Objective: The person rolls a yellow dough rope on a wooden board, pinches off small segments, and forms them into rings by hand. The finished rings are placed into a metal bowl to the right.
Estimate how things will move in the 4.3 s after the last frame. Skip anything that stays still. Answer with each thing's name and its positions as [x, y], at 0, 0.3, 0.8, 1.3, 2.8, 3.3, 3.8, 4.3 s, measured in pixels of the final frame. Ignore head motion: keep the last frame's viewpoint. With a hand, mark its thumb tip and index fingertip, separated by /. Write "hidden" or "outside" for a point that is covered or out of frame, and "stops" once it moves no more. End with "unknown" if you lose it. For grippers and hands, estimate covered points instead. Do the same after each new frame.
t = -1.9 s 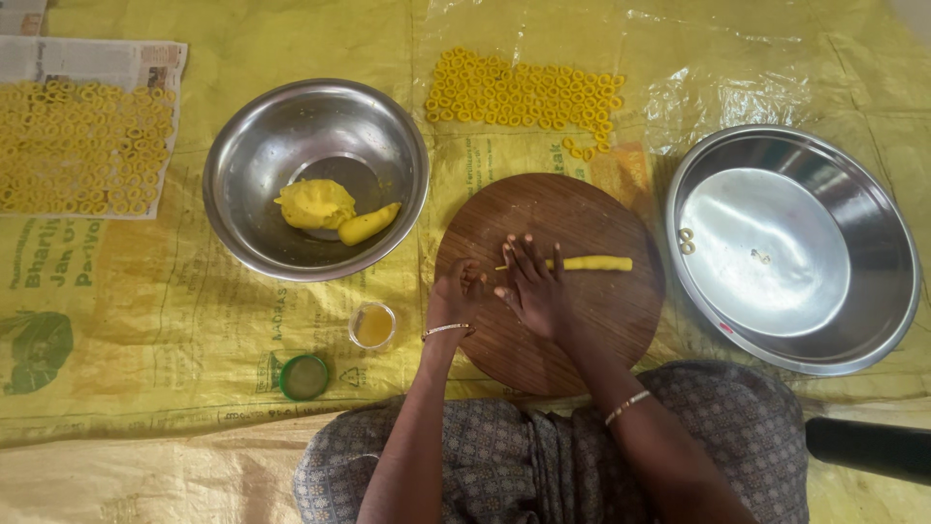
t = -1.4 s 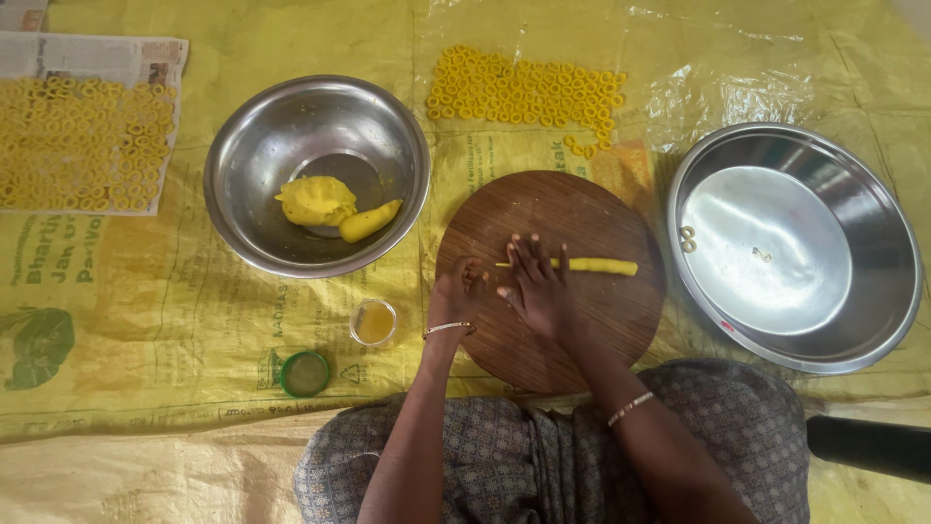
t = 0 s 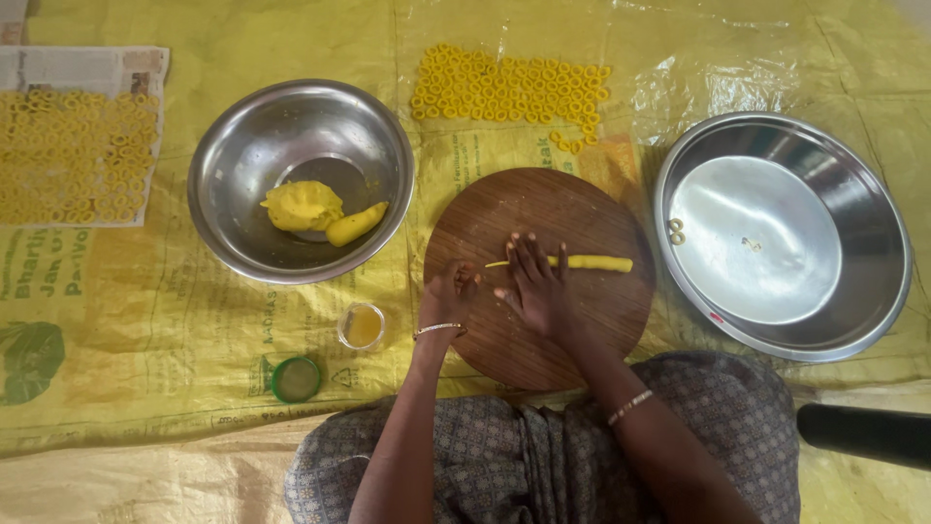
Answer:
right hand: [496, 290]/[511, 244] [502, 316]/[514, 267] [507, 327]/[518, 281] [511, 308]/[521, 261] [516, 297]/[531, 252] [520, 315]/[533, 272] [520, 319]/[533, 274] [519, 296]/[535, 250]

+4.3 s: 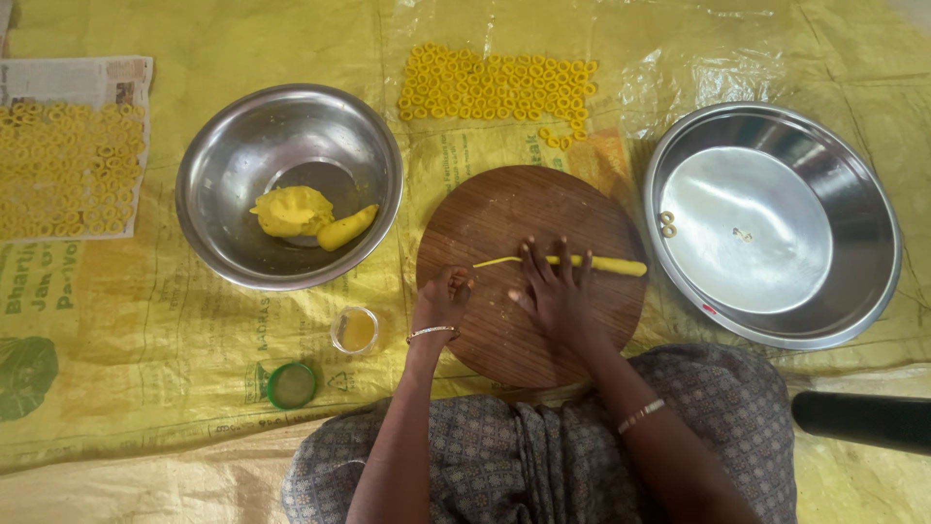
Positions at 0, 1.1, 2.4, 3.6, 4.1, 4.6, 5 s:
left hand: [471, 284]/[463, 273] [472, 285]/[464, 274] [471, 287]/[464, 277] [502, 262]/[496, 256] [501, 263]/[504, 267] [505, 268]/[505, 264] [508, 271]/[506, 267]
right hand: [510, 294]/[524, 247] [519, 263]/[536, 221] [524, 279]/[542, 234] [509, 306]/[509, 283] [521, 287]/[518, 278] [528, 280]/[523, 272] [524, 277]/[522, 271]

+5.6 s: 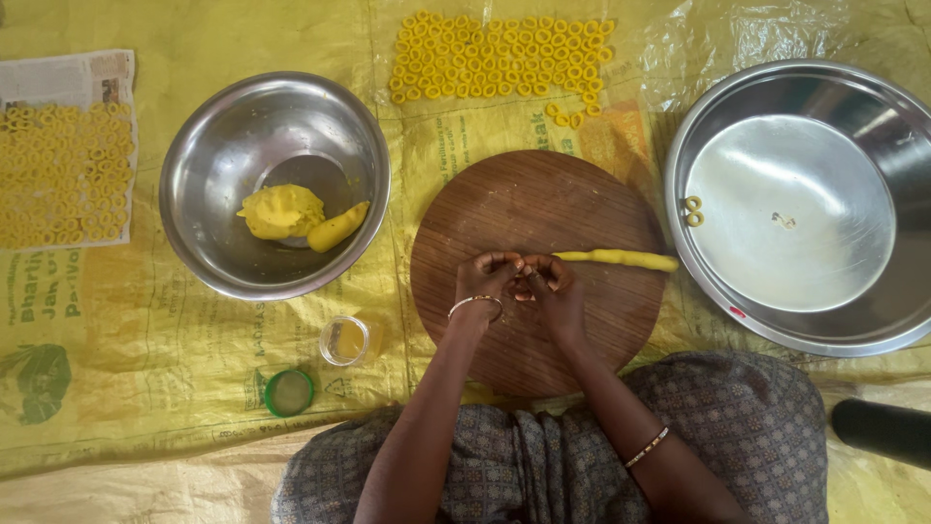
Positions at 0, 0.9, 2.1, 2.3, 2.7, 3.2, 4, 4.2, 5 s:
small yellow dough ring: [520, 268] [519, 270] [491, 259] [488, 260] [493, 256] [502, 259] [513, 260] [533, 261] [701, 237]
left hand: [519, 262]/[518, 258] [507, 274]/[506, 249] [485, 252]/[488, 248] [483, 252]/[485, 245] [485, 253]/[489, 244] [493, 250]/[499, 246] [497, 249]/[506, 246] [517, 269]/[507, 246] [520, 272]/[513, 250]
right hand: [527, 268]/[523, 261] [528, 281]/[519, 258] [517, 282]/[506, 264] [524, 287]/[506, 264] [516, 256]/[508, 254] [515, 258]/[511, 256] [522, 259]/[519, 251] [539, 258]/[536, 250] [705, 234]/[706, 227]

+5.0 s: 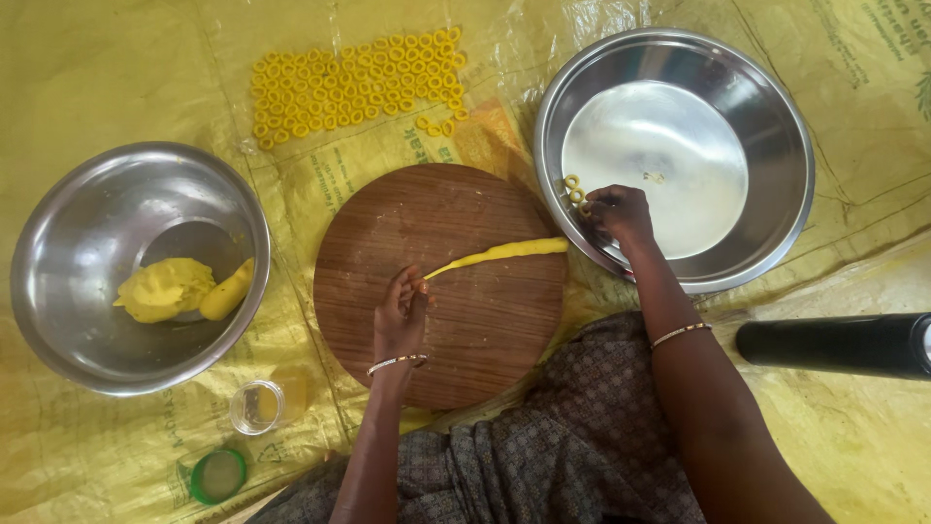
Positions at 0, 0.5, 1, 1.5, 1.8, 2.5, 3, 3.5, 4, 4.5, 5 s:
yellow dough rope: [499, 252] [499, 252] [499, 252] [499, 252] [499, 252] [478, 255] [484, 260] [479, 257] [391, 273] [429, 270] [424, 269]
left hand: [424, 287]/[414, 267] [424, 283]/[413, 267] [425, 284]/[414, 268] [424, 286]/[417, 270] [422, 287]/[415, 272] [371, 292]/[367, 276] [405, 296]/[397, 280] [359, 298]/[350, 282] [254, 359]/[244, 340] [295, 325]/[291, 313] [311, 316]/[303, 301]
right hand: [590, 207]/[589, 200] [595, 208]/[589, 199] [601, 206]/[590, 198] [602, 207]/[590, 196] [599, 211]/[600, 199] [503, 257]/[494, 238] [472, 273]/[458, 253] [513, 265]/[506, 237] [400, 295]/[388, 272] [459, 273]/[447, 256] [379, 334]/[372, 287]

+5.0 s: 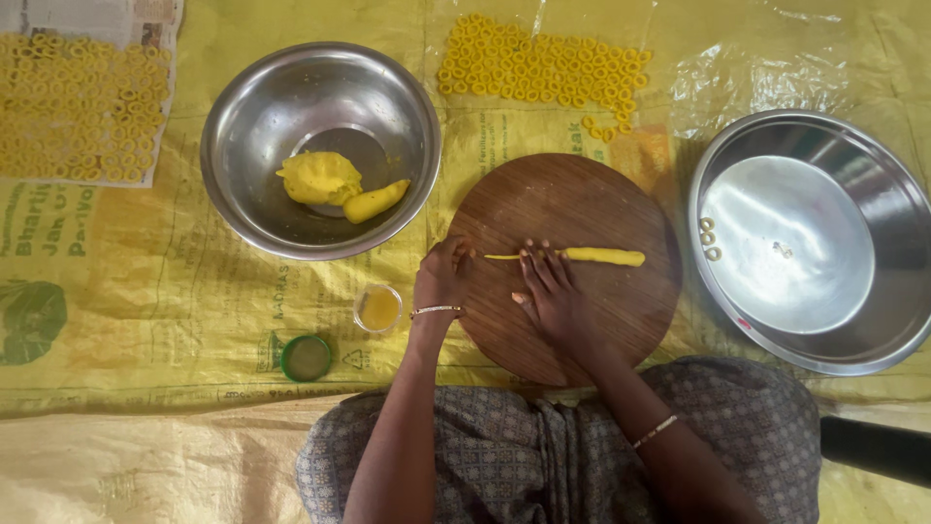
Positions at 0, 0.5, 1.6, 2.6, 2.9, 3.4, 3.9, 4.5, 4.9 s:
yellow dough rope: [569, 255] [571, 251] [573, 238] [580, 249] [580, 256] [580, 249] [582, 245] [580, 254] [583, 240]
right hand: [514, 294]/[525, 251] [516, 288]/[528, 245] [509, 265]/[528, 221] [519, 275]/[538, 232] [524, 295]/[541, 249] [525, 277]/[543, 234] [539, 263]/[546, 223] [529, 292]/[548, 248] [532, 264]/[550, 220]

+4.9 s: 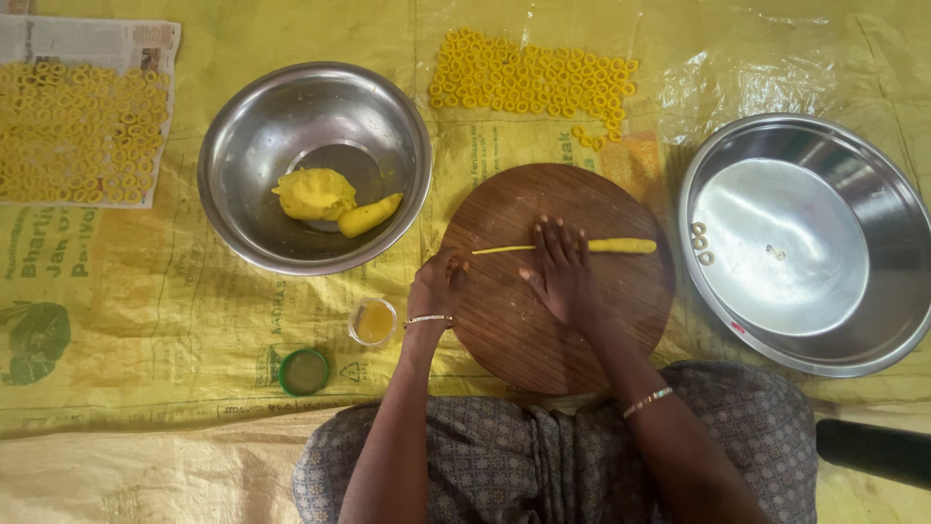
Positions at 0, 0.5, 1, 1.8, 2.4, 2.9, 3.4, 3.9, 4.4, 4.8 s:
right hand: [522, 271]/[539, 227] [525, 265]/[543, 221] [526, 270]/[547, 225] [530, 298]/[553, 251] [535, 308]/[557, 259] [542, 302]/[563, 254] [567, 258]/[573, 224] [538, 296]/[563, 247] [539, 304]/[567, 255] [540, 291]/[569, 240]

